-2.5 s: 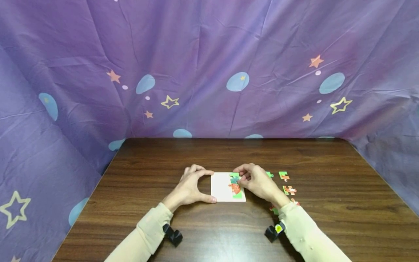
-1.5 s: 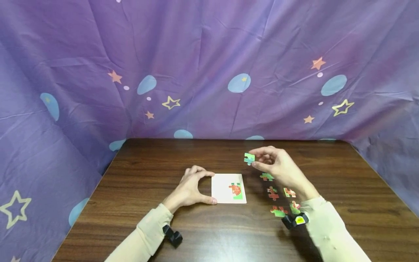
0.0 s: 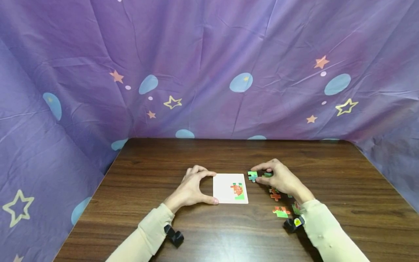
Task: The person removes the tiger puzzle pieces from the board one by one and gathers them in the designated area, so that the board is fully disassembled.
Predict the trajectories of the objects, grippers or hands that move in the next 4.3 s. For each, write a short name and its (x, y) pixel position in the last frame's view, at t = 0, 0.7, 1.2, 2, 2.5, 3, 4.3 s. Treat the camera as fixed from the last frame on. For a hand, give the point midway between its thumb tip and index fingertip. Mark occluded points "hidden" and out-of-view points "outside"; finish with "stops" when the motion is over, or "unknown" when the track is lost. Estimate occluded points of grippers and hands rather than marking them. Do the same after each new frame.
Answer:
right hand: (258, 174) (258, 174) (258, 172) (246, 166) (239, 181) (240, 185) (242, 189)

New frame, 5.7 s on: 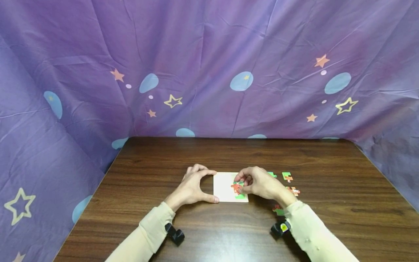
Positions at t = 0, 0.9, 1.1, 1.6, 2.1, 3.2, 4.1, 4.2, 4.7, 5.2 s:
orange and teal edge puzzle piece: (238, 187) (244, 173) (247, 168) (256, 175) (255, 186) (255, 188) (254, 189) (254, 189) hidden hidden
right hand: (242, 185) (248, 173) (252, 169) (260, 176) (260, 186) (259, 188) (258, 181) (257, 180) (252, 180) (247, 185)

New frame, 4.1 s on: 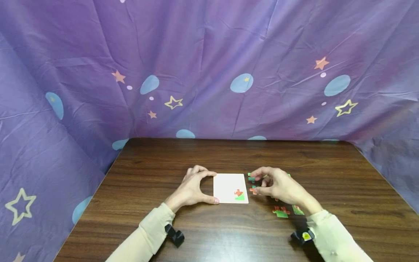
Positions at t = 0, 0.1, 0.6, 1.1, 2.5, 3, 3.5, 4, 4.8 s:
right hand: (258, 183) (257, 182) (252, 182) (247, 187) (245, 192) stops

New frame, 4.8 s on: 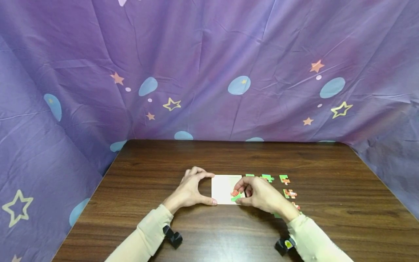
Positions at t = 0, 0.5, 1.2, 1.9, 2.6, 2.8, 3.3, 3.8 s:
orange and green corner puzzle piece: (236, 195) (237, 192) (252, 179) (260, 200) (258, 209) stops
right hand: (241, 195) (245, 191) (257, 179) (265, 199) (264, 208) (264, 207) (264, 204) (264, 203)

